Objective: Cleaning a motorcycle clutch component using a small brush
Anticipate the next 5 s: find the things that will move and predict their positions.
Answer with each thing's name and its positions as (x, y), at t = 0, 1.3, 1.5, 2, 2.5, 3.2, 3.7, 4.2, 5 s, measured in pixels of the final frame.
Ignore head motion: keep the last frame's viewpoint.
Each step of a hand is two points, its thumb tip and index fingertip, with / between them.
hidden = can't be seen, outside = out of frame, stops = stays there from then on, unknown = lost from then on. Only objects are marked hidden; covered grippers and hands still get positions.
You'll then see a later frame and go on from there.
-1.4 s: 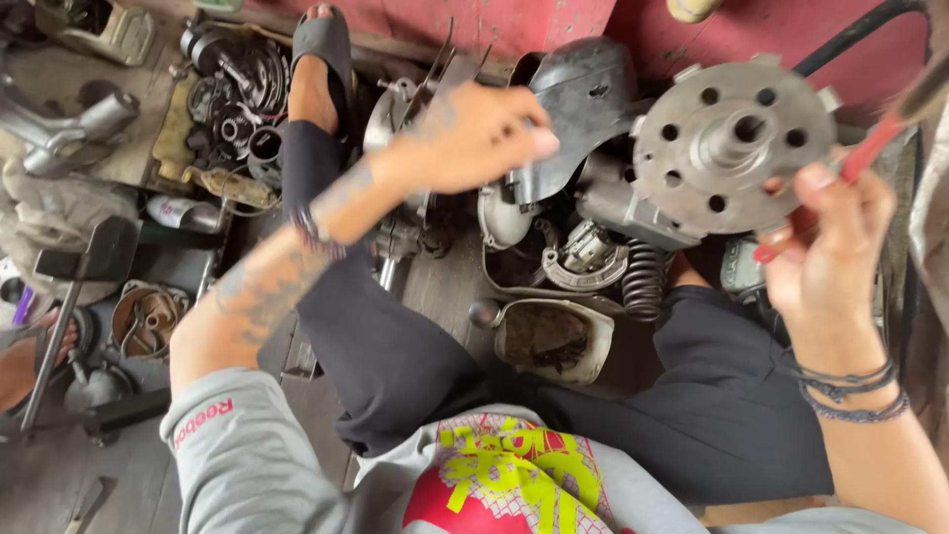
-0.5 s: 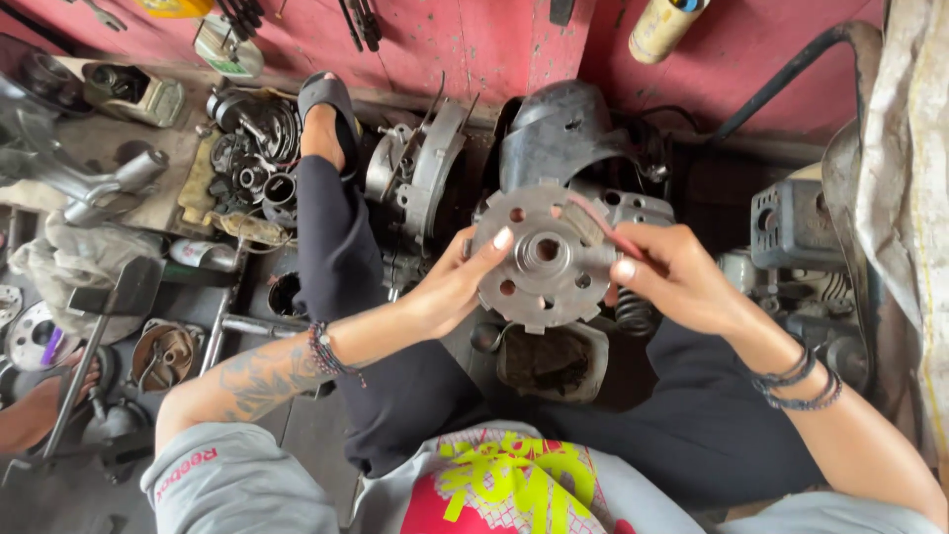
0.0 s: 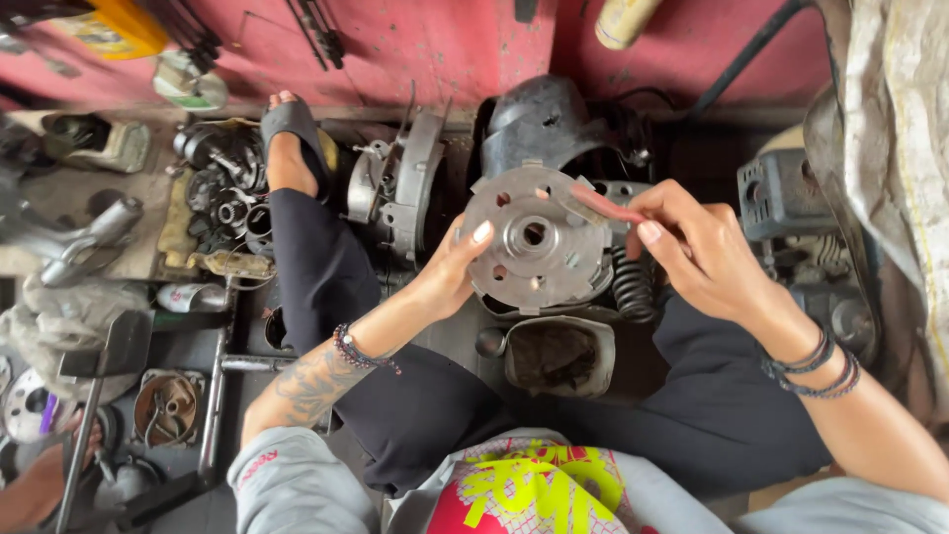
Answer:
round metal clutch plate with holes: (535, 237) (535, 274) (546, 293) (543, 303) (543, 295) (529, 277) (542, 284) (537, 277) (538, 286)
small red-handled brush: (630, 218) (604, 230) (593, 236) (580, 255) (602, 229) (605, 242) (596, 244) (593, 257) (607, 239)
left hand: (503, 215)/(525, 184) (494, 233)/(551, 236) (495, 252)/(515, 272) (494, 244)/(531, 281) (480, 237)/(544, 274) (462, 225)/(533, 249) (480, 239)/(546, 266) (472, 233)/(539, 254) (477, 240)/(540, 266)
right hand: (646, 224)/(630, 221) (622, 233)/(606, 222) (608, 239)/(596, 228) (596, 259)/(585, 250) (621, 233)/(611, 223) (622, 247)/(610, 236) (617, 251)/(604, 240) (609, 263)/(597, 250) (623, 245)/(612, 233)

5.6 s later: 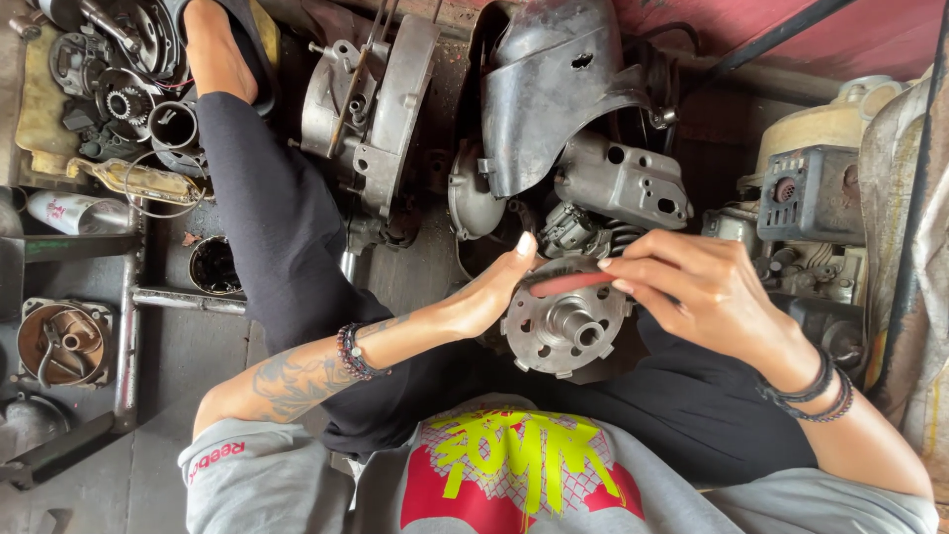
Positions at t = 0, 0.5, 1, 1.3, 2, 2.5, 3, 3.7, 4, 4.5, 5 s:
round metal clutch plate with holes: (564, 316) (562, 316) (550, 285) (546, 269) (563, 217) (582, 211) (582, 216) (590, 247) (588, 234) (590, 249) (558, 205)
small red-handled brush: (605, 276) (612, 265) (669, 255) (674, 248) (650, 250) (631, 262) (627, 280) (623, 292) (618, 294) (605, 302) (640, 279)
left hand: (514, 233)/(563, 272) (524, 238)/(559, 277) (486, 203)/(537, 237) (475, 193)/(544, 220) (490, 201)/(538, 185) (520, 236)/(565, 229) (519, 246)/(558, 215) (542, 297)/(574, 218) (543, 294)/(572, 200) (552, 315)/(581, 216) (508, 268)/(536, 174)
right hand: (629, 283)/(611, 269) (634, 261)/(619, 248) (695, 258)/(678, 247) (700, 257)/(685, 240) (671, 255)/(659, 241) (645, 268)/(642, 253) (645, 294)/(643, 271) (636, 303)/(642, 291) (616, 304)/(623, 270) (608, 313)/(598, 280) (664, 291)/(633, 275)

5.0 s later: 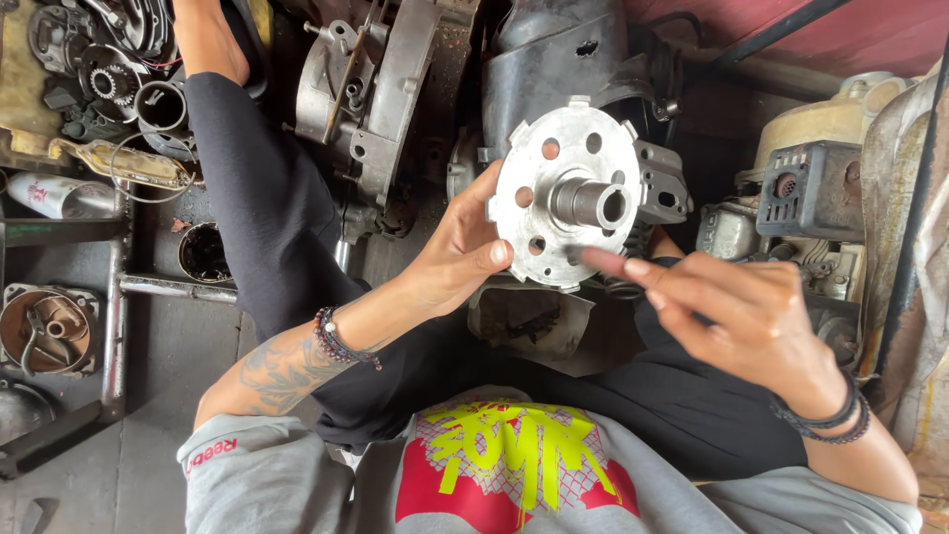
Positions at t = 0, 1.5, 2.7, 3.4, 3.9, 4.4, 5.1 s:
round metal clutch plate with holes: (566, 196) (570, 255) (566, 278) (569, 307) (576, 319) stops
small red-handled brush: (645, 273) (700, 237) (688, 237) (647, 265) (630, 275) (617, 273) (653, 244)
left hand: (515, 259)/(543, 164) (492, 274)/(537, 236) (530, 263)/(525, 250) (555, 270)/(550, 264) (579, 248)/(565, 249) (562, 245)/(568, 253) (550, 235)/(592, 281)
right hand: (669, 286)/(638, 269) (719, 246)/(703, 233) (707, 259)/(679, 229) (663, 274)/(630, 268) (642, 281)/(596, 286) (625, 283)/(577, 293) (657, 247)/(614, 256)

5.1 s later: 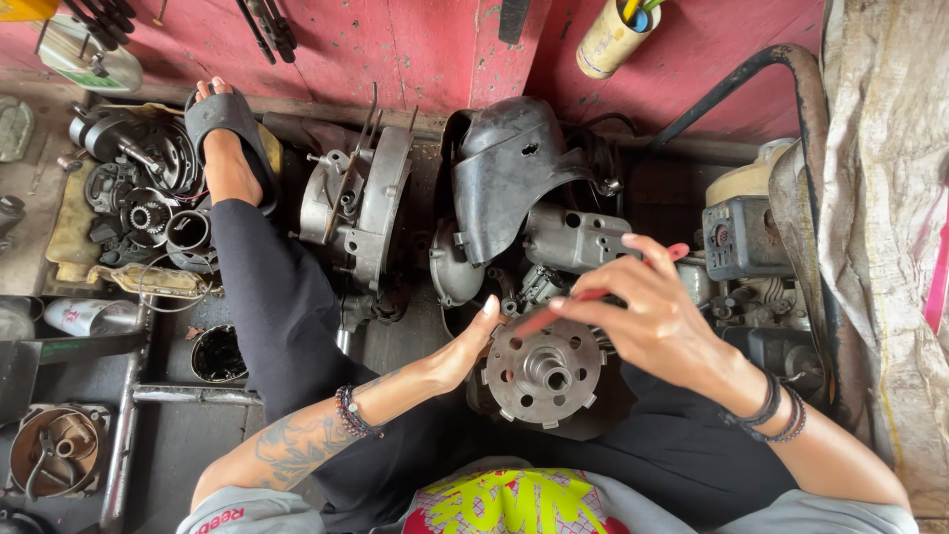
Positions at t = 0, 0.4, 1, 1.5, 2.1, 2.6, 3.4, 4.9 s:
round metal clutch plate with holes: (543, 368) (539, 362) (525, 333) (525, 357) (530, 367) (531, 355) (534, 354) (515, 318)
small red-handled brush: (590, 295) (601, 284) (595, 299) (570, 322) (575, 313) (592, 304) (587, 309) (605, 322)
left hand: (510, 298)/(555, 336) (487, 297)/(529, 332) (492, 260)/(555, 310) (466, 271)/(553, 294) (464, 277)/(548, 306) (466, 274)/(548, 311) (464, 279)/(553, 318) (461, 277)/(470, 297)
right hand: (595, 297)/(560, 308) (611, 283)/(571, 295) (609, 301)/(579, 295) (581, 326)/(551, 320) (585, 319)/(558, 316) (609, 310)/(576, 305) (600, 315)/(573, 314) (626, 327)/(592, 319)

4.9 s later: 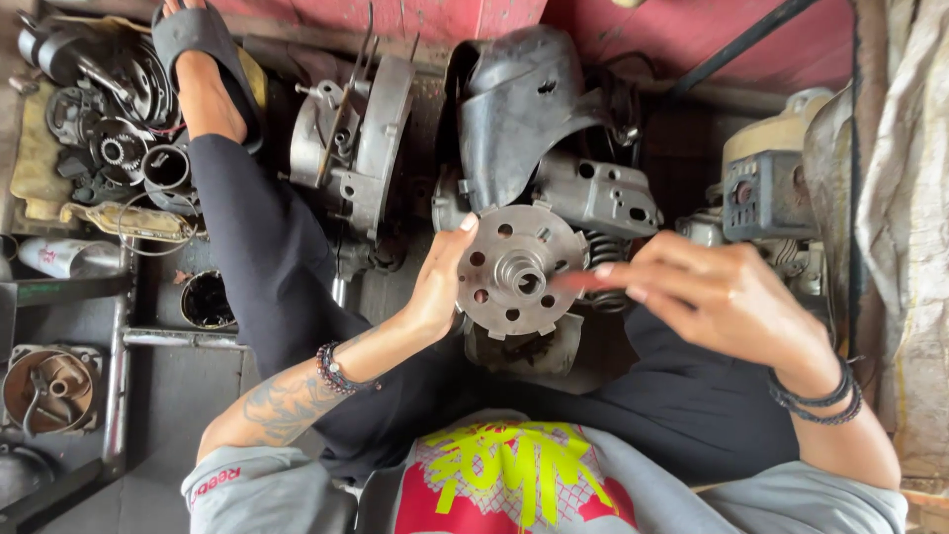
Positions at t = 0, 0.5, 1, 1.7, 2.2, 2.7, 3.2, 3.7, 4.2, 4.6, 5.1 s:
round metal clutch plate with holes: (519, 271) (519, 275) (519, 270) (523, 286) (520, 277) (518, 277) (521, 283) (528, 310) stops
small red-handled brush: (620, 277) (613, 294) (616, 293) (622, 292) (634, 259) (640, 275) (633, 273) (633, 281) (638, 284) (644, 265) (641, 274)
left hand: (462, 226)/(471, 249) (463, 226)/(472, 254) (463, 221)/(483, 236) (475, 233)/(481, 257) (468, 231)/(481, 251) (464, 222)/(481, 243) (468, 223)/(499, 234) (492, 236)/(499, 249) (502, 246)/(517, 270) (496, 243)/(513, 260) (495, 241)/(512, 260)
right hand: (642, 284)/(606, 274) (639, 295)/(606, 287) (638, 299)/(605, 290) (644, 300)/(608, 291) (646, 273)/(624, 249) (652, 291)/(637, 270) (643, 286)/(625, 265) (639, 293)/(620, 280) (627, 295)/(619, 267) (646, 272)/(675, 235) (673, 266)/(669, 243)

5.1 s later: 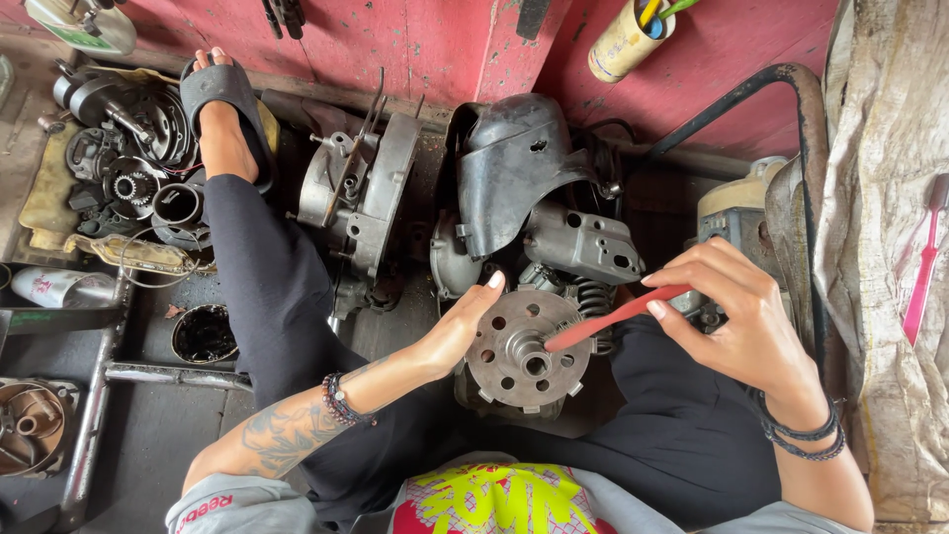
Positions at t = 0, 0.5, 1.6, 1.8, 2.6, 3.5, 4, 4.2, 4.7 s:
round metal clutch plate with holes: (526, 349) (525, 346) (527, 344) (523, 341) (522, 334) (517, 329) (520, 345) (518, 363) (518, 351)
small red-handled brush: (626, 311) (629, 300) (604, 345) (630, 302) (633, 297) (617, 325) (626, 315) (629, 308) (625, 292)
left hand: (495, 281)/(509, 302) (494, 281)/(507, 303) (499, 280)/(502, 307) (497, 281)/(502, 303) (499, 277)/(499, 287) (480, 272)/(493, 293) (491, 284)/(494, 310) (503, 298)/(480, 337) (491, 291)/(489, 318)
right hand: (654, 305)/(650, 285) (670, 300)/(683, 262) (642, 292)/(631, 305) (683, 251)/(669, 271) (682, 248)/(682, 271) (654, 276)/(665, 285) (670, 264)/(680, 278) (671, 263)/(680, 271) (673, 251)/(677, 260)

